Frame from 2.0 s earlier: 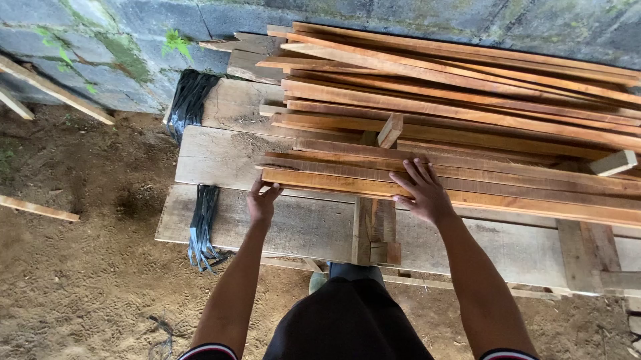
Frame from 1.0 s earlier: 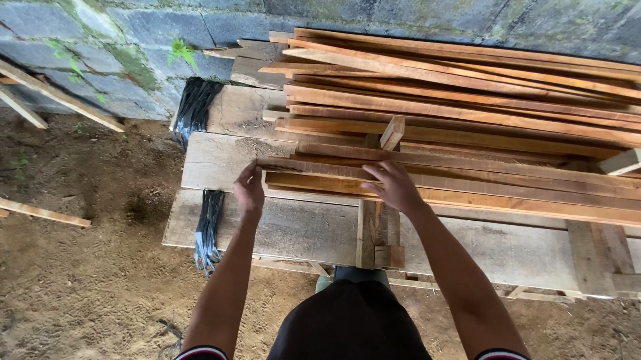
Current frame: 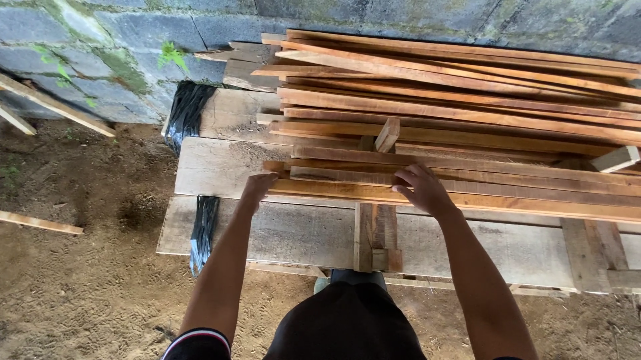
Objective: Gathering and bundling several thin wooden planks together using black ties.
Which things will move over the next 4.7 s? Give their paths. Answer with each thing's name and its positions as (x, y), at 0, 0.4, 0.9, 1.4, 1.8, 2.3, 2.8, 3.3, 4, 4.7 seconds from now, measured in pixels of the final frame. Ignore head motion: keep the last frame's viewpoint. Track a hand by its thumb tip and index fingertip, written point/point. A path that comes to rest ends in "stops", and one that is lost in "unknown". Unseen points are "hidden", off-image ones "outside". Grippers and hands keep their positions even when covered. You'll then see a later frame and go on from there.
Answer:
brown plank with dark crack: (473, 188) (472, 188) (461, 186) stops
left hand: (279, 176)/(274, 179) (278, 179)/(278, 181) (256, 174)/(263, 170) (275, 185)/(265, 170) (270, 186)/(265, 173) (269, 187)/(266, 173) (277, 188)/(259, 162) (274, 187)/(271, 170) (272, 163)/(273, 161) (275, 164)/(277, 161)
right hand: (397, 189)/(395, 175) (395, 188)/(395, 176) (380, 185)/(379, 173) (379, 187)/(377, 174) (380, 187)/(377, 173) (369, 186)/(366, 174) (367, 185)/(361, 177) (365, 185)/(361, 178) (380, 177)/(379, 166) (382, 173)/(384, 162)

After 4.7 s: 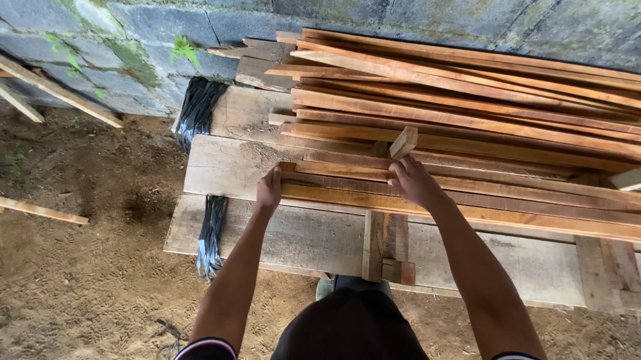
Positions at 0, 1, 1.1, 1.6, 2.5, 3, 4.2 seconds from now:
reddish-brown wooden plank: (469, 175) (469, 175) (469, 175) (469, 175) (463, 175) stops
left hand: (283, 168)/(285, 164) (273, 167)/(283, 172) (274, 168)/(283, 172) (281, 173)/(284, 178) (303, 150)/(297, 160) (295, 158)/(294, 160) (293, 159)/(290, 140)
right hand: (392, 181)/(395, 170) (375, 181)/(376, 170) (374, 180)/(375, 169) (374, 180)/(374, 171) (369, 174)/(369, 157) (363, 170)/(365, 159) (353, 196)/(355, 164)

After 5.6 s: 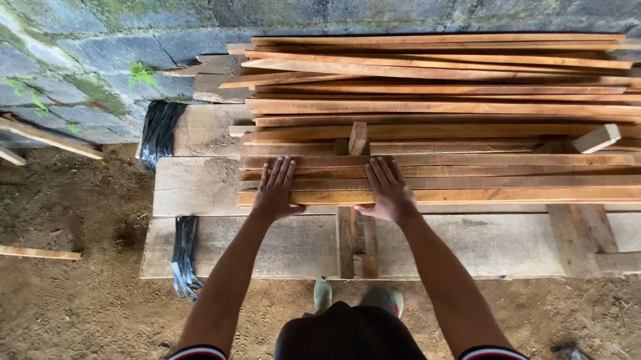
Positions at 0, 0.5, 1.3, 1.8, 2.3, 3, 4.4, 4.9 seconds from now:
left hand: (300, 211)/(294, 161) (378, 222)/(374, 172) (366, 208)/(367, 168) (401, 210)/(394, 163) (408, 214)/(423, 162) (410, 211)/(418, 164) (392, 191)/(410, 169) (377, 211)/(406, 180)
right hand: (358, 205)/(365, 164) (383, 211)/(376, 164) (490, 209)/(507, 163) (490, 209)/(505, 163) (494, 207)/(509, 165) (495, 206)/(511, 165) (539, 200)/(541, 168) (543, 207)/(545, 179)

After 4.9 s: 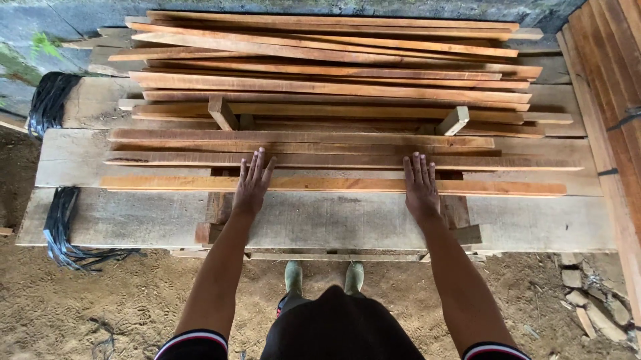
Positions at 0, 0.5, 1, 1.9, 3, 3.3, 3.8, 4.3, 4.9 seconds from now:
light orange wooden plank: (335, 185) (331, 197) (333, 214) stops
left hand: (256, 188)/(274, 157) (264, 190)/(266, 185) (263, 208)/(264, 207) (309, 220)/(309, 214) (273, 213)/(264, 217) (271, 203)/(263, 209) (261, 158)/(266, 171) (261, 163)/(262, 169) (260, 167)/(260, 175)
right hand: (413, 186)/(406, 157) (414, 199)/(411, 184) (415, 214)/(414, 213) (362, 227)/(363, 225) (397, 221)/(409, 221) (396, 201)/(410, 216) (419, 156)/(418, 171) (421, 160)/(415, 172) (424, 171)/(422, 181)

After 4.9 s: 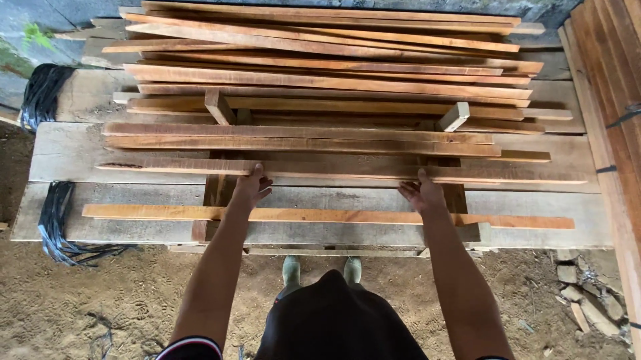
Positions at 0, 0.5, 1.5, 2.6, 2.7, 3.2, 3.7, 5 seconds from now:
brown plank with dark crack: (340, 169) (344, 166) (343, 188) (345, 206) stops
left hand: (258, 164)/(258, 172) (271, 159)/(265, 158) (269, 182)/(262, 182) (325, 228)/(311, 197) (299, 230)/(289, 200) (272, 230)/(253, 200) (273, 229)/(259, 200) (266, 136)/(268, 154)
right hand: (424, 170)/(422, 180) (397, 168)/(404, 162) (401, 192)/(407, 188) (365, 234)/(373, 202) (386, 234)/(396, 200) (401, 234)/(419, 205) (396, 200)/(412, 221) (406, 133)/(404, 155)

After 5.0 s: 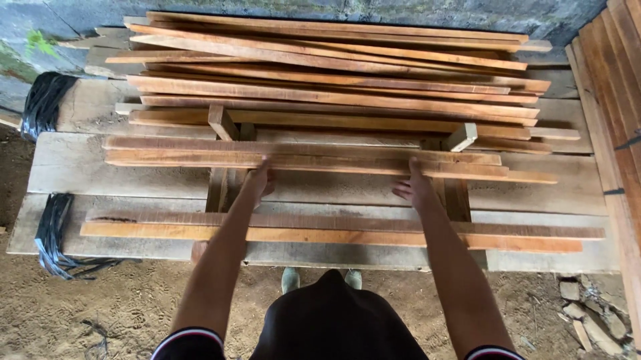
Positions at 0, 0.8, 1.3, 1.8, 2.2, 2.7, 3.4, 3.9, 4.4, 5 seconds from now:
orange-brown wooden plank: (306, 162) (308, 170) (307, 179) (307, 193) (307, 212) (312, 214) (308, 216) stops
left hand: (269, 154)/(271, 170) (264, 160)/(264, 169) (265, 174)/(255, 175) (261, 189)/(254, 188) (259, 207)/(253, 207) (290, 212)/(284, 213) (296, 212)/(287, 211) (293, 209)/(286, 210) (253, 207)/(247, 215) (249, 201)/(248, 210)
right hand: (412, 154)/(409, 174) (417, 167)/(418, 176) (390, 178)/(395, 175) (393, 194)/(404, 199) (395, 219)/(398, 217) (379, 218)/(388, 220) (370, 216)/(379, 216) (370, 215)/(380, 218) (409, 219)/(418, 223) (418, 212)/(421, 211)

